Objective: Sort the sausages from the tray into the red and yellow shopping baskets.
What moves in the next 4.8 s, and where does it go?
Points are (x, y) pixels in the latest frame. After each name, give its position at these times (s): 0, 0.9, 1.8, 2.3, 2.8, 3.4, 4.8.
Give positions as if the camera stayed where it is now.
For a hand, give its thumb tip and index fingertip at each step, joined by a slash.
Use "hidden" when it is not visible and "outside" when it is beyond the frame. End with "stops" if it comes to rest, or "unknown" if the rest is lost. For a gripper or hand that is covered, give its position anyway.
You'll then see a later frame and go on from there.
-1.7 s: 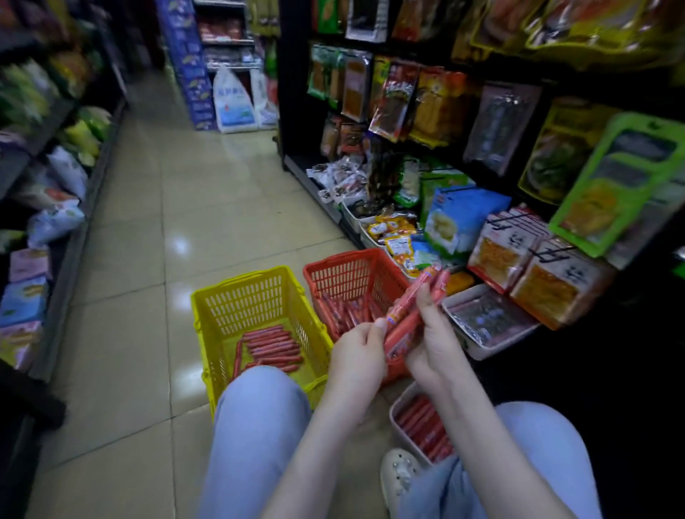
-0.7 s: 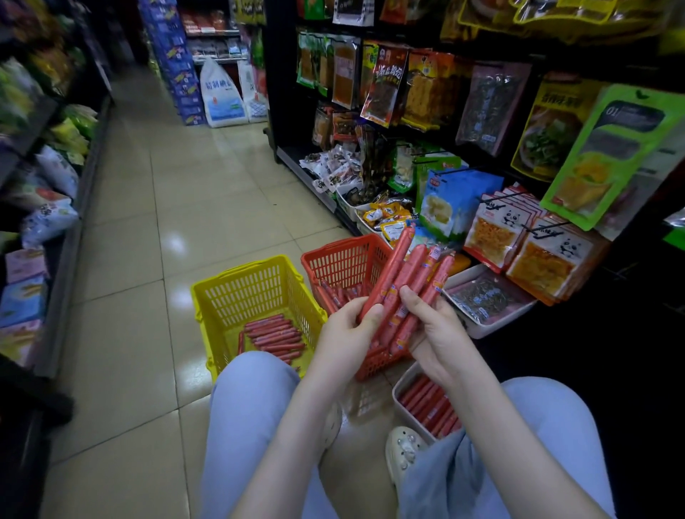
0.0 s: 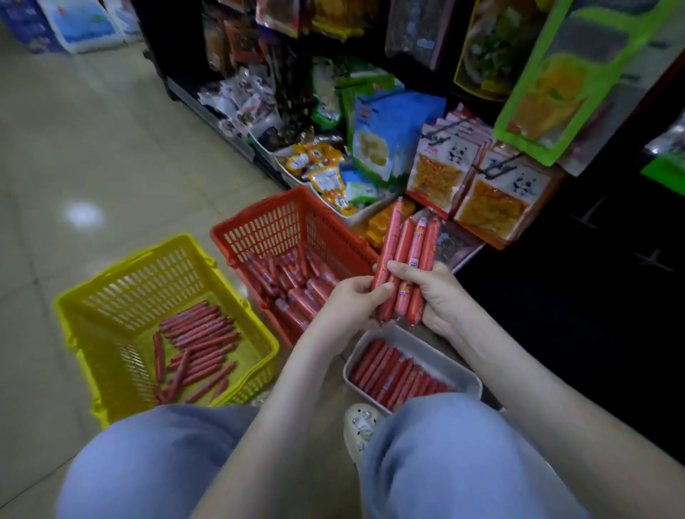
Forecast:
bunch of thin red sausages: (407, 268) (396, 369) (396, 369) (396, 369) hidden hidden hidden
left hand: (395, 288)/(401, 296) (378, 377)/(381, 355) (374, 375)/(379, 353) (335, 331)/(332, 300) (103, 320)/(97, 294) (144, 381)/(128, 369) (132, 382)/(116, 377)
right hand: (389, 272)/(386, 266) (396, 382)/(410, 376) (400, 395)/(419, 370) (408, 335)/(413, 297) (219, 275)/(205, 240) (209, 375)/(194, 375) (213, 369)/(197, 358)

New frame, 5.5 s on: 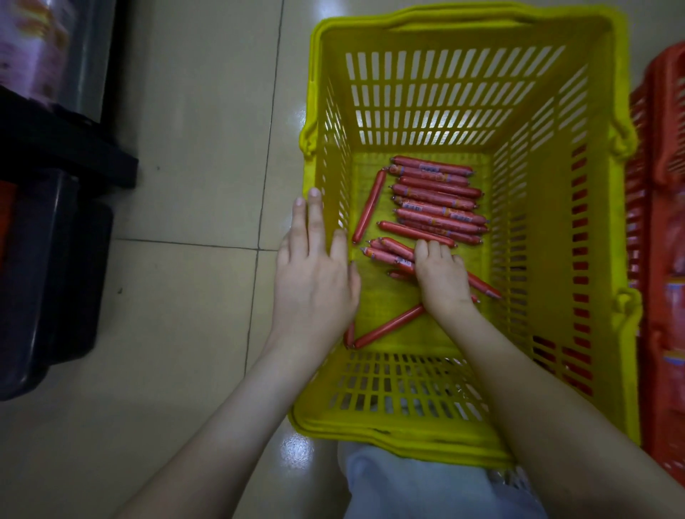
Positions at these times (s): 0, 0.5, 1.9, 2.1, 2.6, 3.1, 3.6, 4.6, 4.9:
bunch of thin red sausages: (423, 268) outside hidden hidden hidden hidden hidden outside outside
left hand: (348, 265)/(332, 233) (582, 253)/(520, 156) unknown
right hand: (430, 261)/(422, 245) outside unknown

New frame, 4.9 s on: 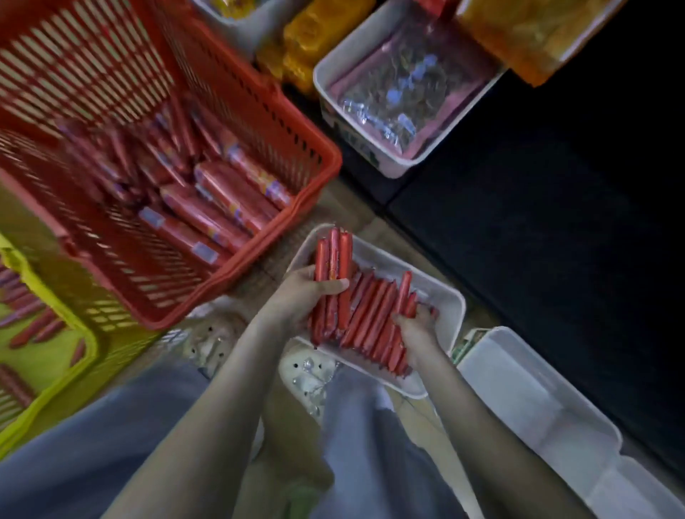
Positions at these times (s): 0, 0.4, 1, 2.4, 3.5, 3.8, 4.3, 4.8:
bunch of thin red sausages: (351, 294) (356, 309) (354, 312) (355, 310) (346, 298) (346, 298) hidden hidden
left hand: (348, 287)/(349, 277) (358, 307)/(358, 296) (362, 312)/(362, 301) (348, 305)/(348, 281) (336, 289)/(321, 257) (341, 286)/(330, 251) (241, 248)/(256, 222) outside
right hand: (390, 318)/(391, 309) (384, 319)/(398, 311) (375, 322)/(397, 287) (405, 341)/(432, 305) (358, 321)/(367, 292) (359, 313)/(374, 279) (284, 248)/(276, 160) outside

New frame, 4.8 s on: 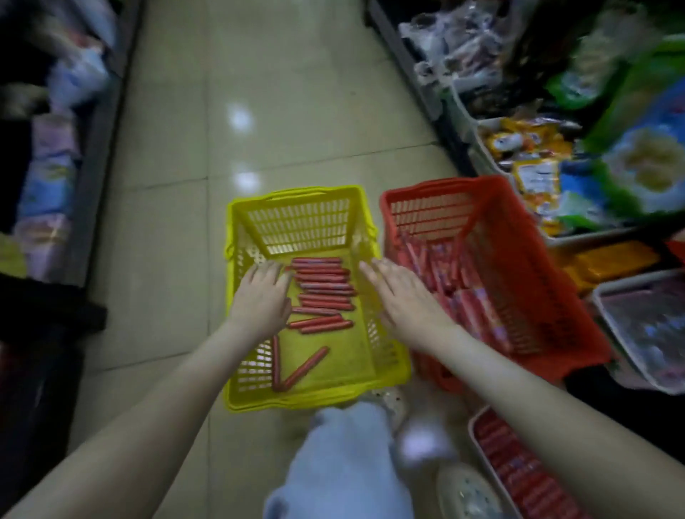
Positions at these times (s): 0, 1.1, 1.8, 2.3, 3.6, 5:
bunch of thin red sausages: (319, 321) (318, 319) (353, 243) outside outside (509, 432)
left hand: (279, 309)/(276, 288) (257, 324)/(250, 308) (290, 297)/(284, 274) outside outside (427, 420)/(440, 395)
right hand: (378, 323)/(357, 274) (315, 321)/(307, 303) (359, 267)/(359, 253) outside outside (516, 444)/(536, 425)

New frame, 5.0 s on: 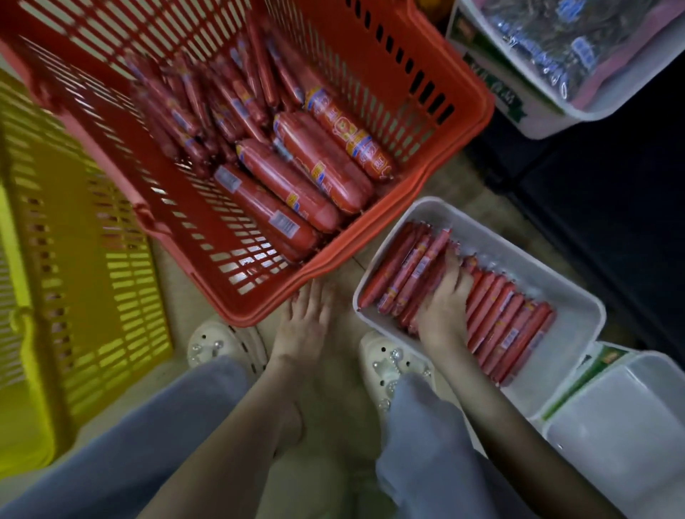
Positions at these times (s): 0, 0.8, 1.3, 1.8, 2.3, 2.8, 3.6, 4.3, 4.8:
yellow shopping basket: (64, 289) (64, 289) (64, 289) (64, 289) (64, 289) outside (28, 281) outside outside
bunch of thin red sausages: hidden hidden hidden hidden hidden hidden outside (133, 275) (131, 271)
left hand: (320, 315)/(326, 278) (399, 298)/(395, 275) (405, 301)/(415, 260) (410, 292)/(410, 248) (359, 306)/(361, 259) outside outside (3, 358)/outside outside
right hand: (430, 286)/(448, 251) (395, 308)/(386, 271) (425, 293)/(455, 240) (406, 304)/(430, 245) (390, 267)/(385, 214) outside (40, 314)/(74, 273) (146, 317)/(150, 312) (136, 271)/(131, 258)

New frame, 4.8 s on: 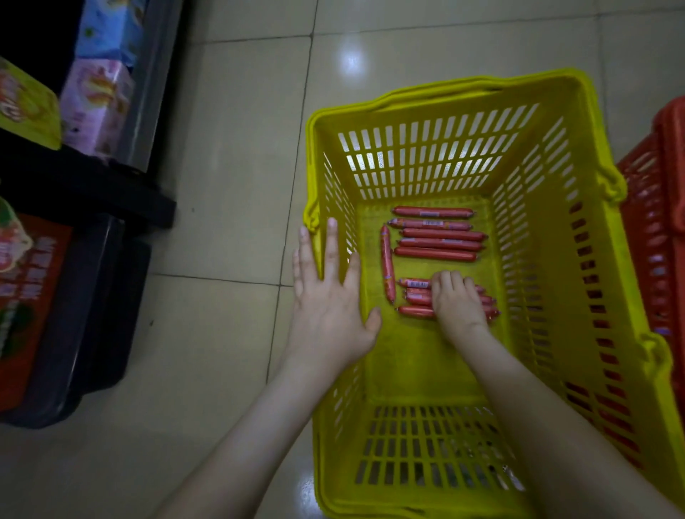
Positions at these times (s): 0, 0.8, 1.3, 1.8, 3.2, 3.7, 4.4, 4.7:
bunch of thin red sausages: (444, 300) (634, 247) hidden hidden outside outside hidden hidden
left hand: (378, 302)/(354, 243) (484, 280)/(473, 220) unknown
right hand: (442, 299)/(436, 281) (608, 296)/(605, 259) unknown

